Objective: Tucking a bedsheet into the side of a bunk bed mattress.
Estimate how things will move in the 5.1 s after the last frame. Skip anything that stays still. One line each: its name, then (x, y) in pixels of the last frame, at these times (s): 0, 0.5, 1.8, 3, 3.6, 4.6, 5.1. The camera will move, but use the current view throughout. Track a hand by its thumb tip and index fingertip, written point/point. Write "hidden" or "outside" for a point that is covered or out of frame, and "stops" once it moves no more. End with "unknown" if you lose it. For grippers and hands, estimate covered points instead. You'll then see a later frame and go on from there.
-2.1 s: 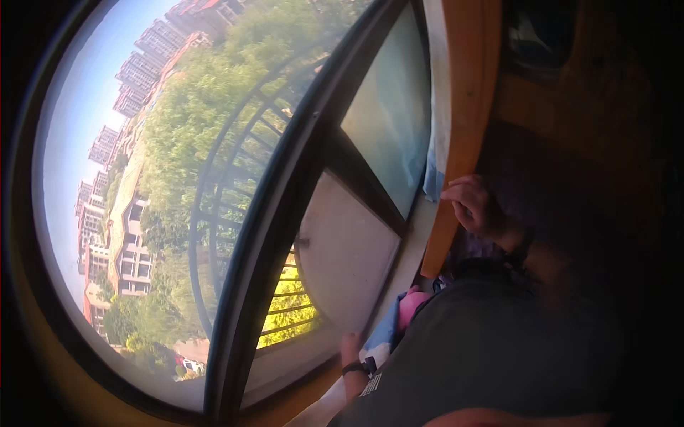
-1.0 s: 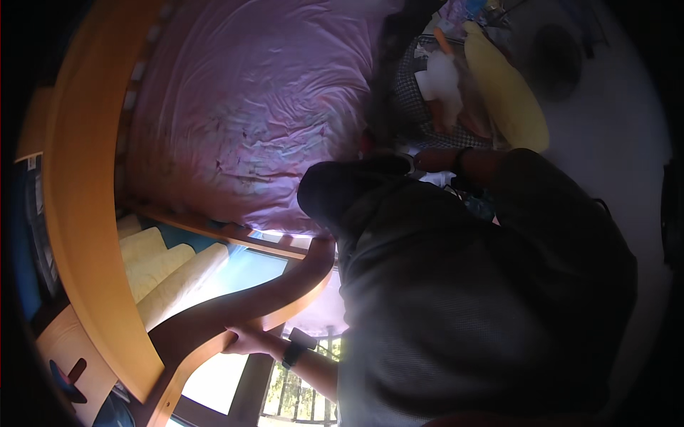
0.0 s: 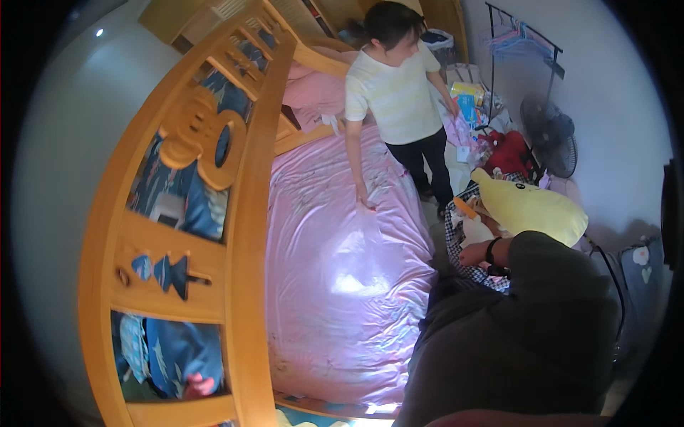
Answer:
translucent plastic bag: (361, 233) (361, 233) (445, 209) (452, 161) (461, 144) (500, 143) (495, 144)
left hand: (241, 401)/(221, 410) (172, 383)/(148, 390) (264, 112)/(244, 100) (315, 147)/(306, 139) (446, 99)/(446, 106) (411, 85)/(413, 91) (410, 43)/(421, 48)
right hand: (462, 263)/(465, 260) (397, 109)/(406, 90) (453, 199)/(454, 203) (432, 132)/(433, 137) (459, 99)/(456, 108) (521, 103)/(521, 106) (432, 54)/(424, 62)

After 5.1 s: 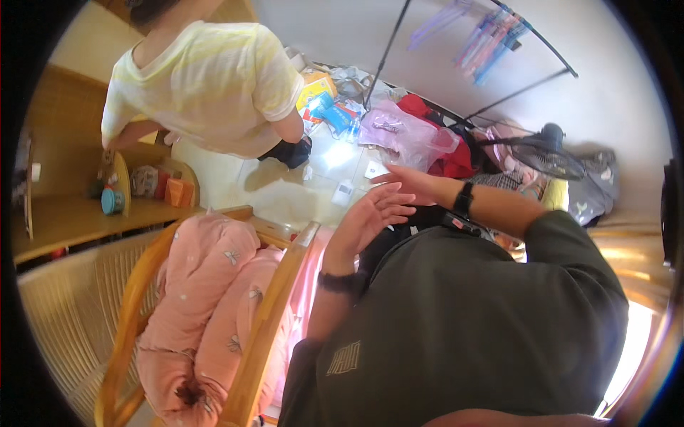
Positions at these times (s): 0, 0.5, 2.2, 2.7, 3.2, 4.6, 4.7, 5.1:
left hand: (377, 196)/(392, 184) (307, 173)/(332, 160) (222, 212)/(225, 212) (199, 179)/(202, 181) (183, 168)/(185, 170) (282, 89)/(265, 92) (297, 91)/(282, 93) (396, 145)/(384, 141)
right hand: (388, 163)/(372, 181) (390, 159)/(389, 157) (356, 130)/(360, 136) (360, 143)/(363, 151) (338, 160)/(336, 167) (336, 243)/(329, 245) (337, 245)/(332, 245) (334, 270)/(340, 263)

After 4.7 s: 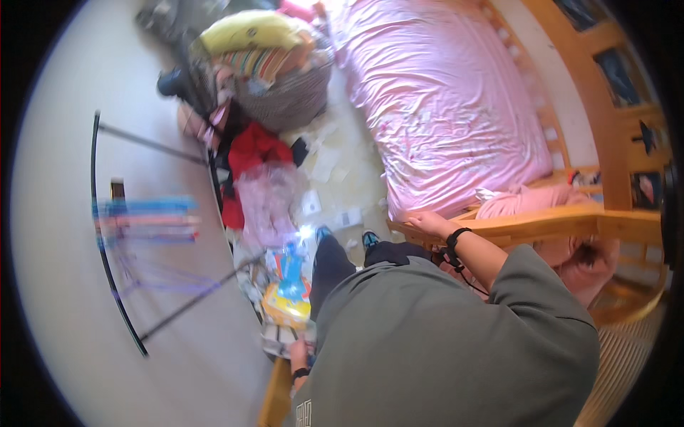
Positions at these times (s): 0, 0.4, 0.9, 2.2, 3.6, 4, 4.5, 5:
pink floral bedsheet: (444, 107) (444, 107) (444, 107) (444, 107) (444, 107) (444, 107) (444, 107) outside
left hand: (302, 330)/(310, 339) (290, 221)/(293, 232) (272, 228)/(274, 224) (306, 63)/(304, 64) (299, 12)/(298, 18) (292, 39)/(289, 43) (291, 31)/(290, 36) outside
right hand: (412, 216)/(412, 218) (437, 209)/(427, 207) (422, 182)/(420, 185) (442, 119)/(443, 128) (380, 6)/(385, 3) (403, 34)/(411, 38) (390, 21)/(395, 20) (367, 31)/(363, 33)

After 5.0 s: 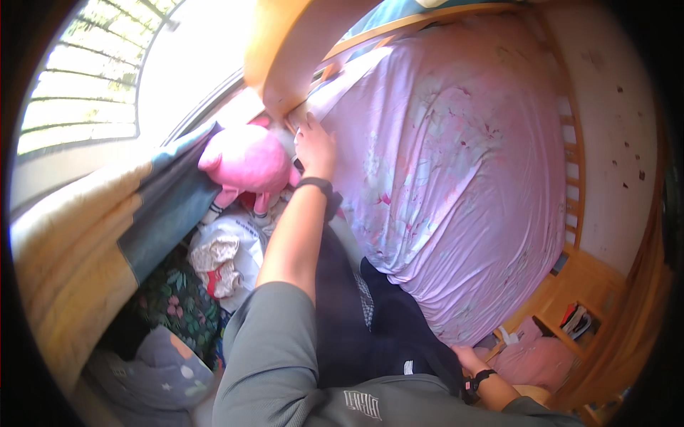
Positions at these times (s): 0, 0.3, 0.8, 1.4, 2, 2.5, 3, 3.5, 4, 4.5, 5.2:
pink floral bedsheet: (449, 176) (451, 172) (438, 188) (435, 202) (437, 184) (435, 181) (428, 167) (420, 169) (405, 187) (395, 182) (389, 179)
left hand: (333, 132)/(307, 113) (298, 109)/(297, 108) (345, 124)/(349, 113) (348, 131)/(355, 122) (382, 109)/(394, 102) (390, 91)/(397, 86) (383, 79)/(387, 70) (354, 121)/(356, 104) (332, 154)/(334, 137) (337, 155)/(324, 172) (327, 172)/(323, 152)
right hand: (451, 342)/(448, 351) (437, 342)/(435, 353) (437, 273)/(435, 280) (418, 247)/(424, 242) (437, 224)/(450, 221) (438, 201)/(449, 198) (420, 217)/(431, 212) (420, 196)/(433, 190) (363, 216)/(363, 207) (408, 266)/(391, 259) (412, 258)/(391, 265)

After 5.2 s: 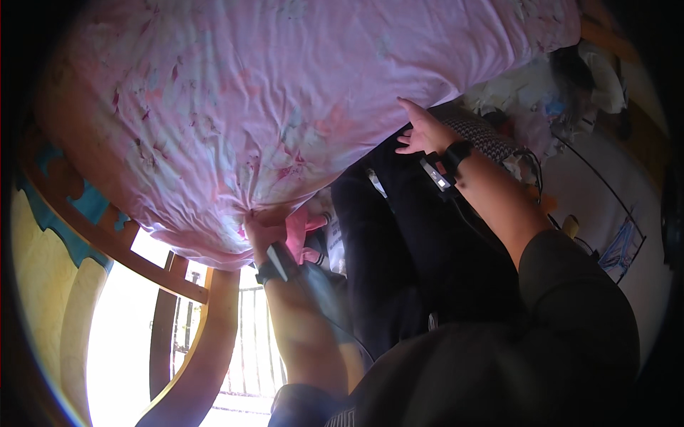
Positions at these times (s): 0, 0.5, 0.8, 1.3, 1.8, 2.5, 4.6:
pink floral bedsheet: (283, 101) (284, 104) (291, 91) (285, 95) (254, 102) (348, 34) (331, 50)
left hand: (277, 214)/(261, 205) (219, 213)/(233, 202) (220, 210)/(227, 192) (266, 202)/(270, 191) (330, 176)/(336, 175) (409, 100)/(401, 75) (402, 123)/(408, 116)
right hand: (396, 93)/(404, 111) (435, 34)/(420, 32) (453, 34)/(427, 30) (448, 67)/(429, 63) (434, 55)/(418, 53) (481, 77)/(473, 67) (496, 50)/(484, 43)

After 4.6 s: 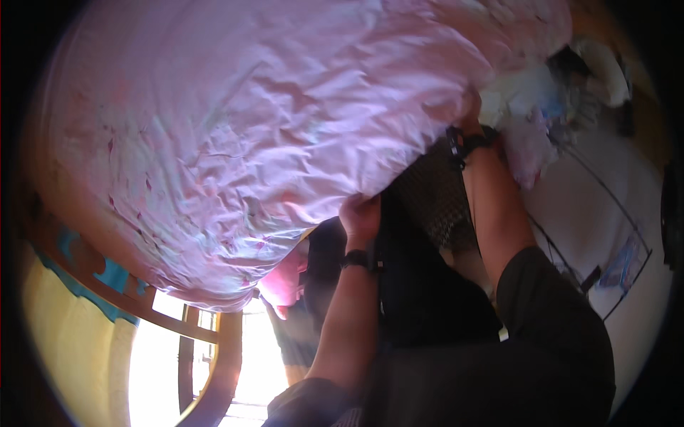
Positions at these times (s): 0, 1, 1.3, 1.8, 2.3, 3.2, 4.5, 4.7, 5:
pink floral bedsheet: (273, 128) (262, 140) (224, 190) (202, 237) (187, 265) (196, 256) (206, 230) (212, 234) (208, 236)
left hand: (353, 193)/(358, 184) (292, 221)/(292, 217) (233, 290)/(217, 285) (217, 292)/(207, 300) (219, 296)/(215, 292) (232, 276)/(228, 274) (222, 278)/(220, 279) (226, 281)/(222, 282) (244, 295)/(231, 293)
right hand: (464, 77)/(449, 69) (454, 90)/(471, 80) (305, 233)/(281, 223) (245, 283)/(245, 280) (219, 294)/(209, 280) (234, 306)/(233, 303) (215, 272)/(214, 268) (215, 287)/(208, 275) (231, 287)/(234, 265)

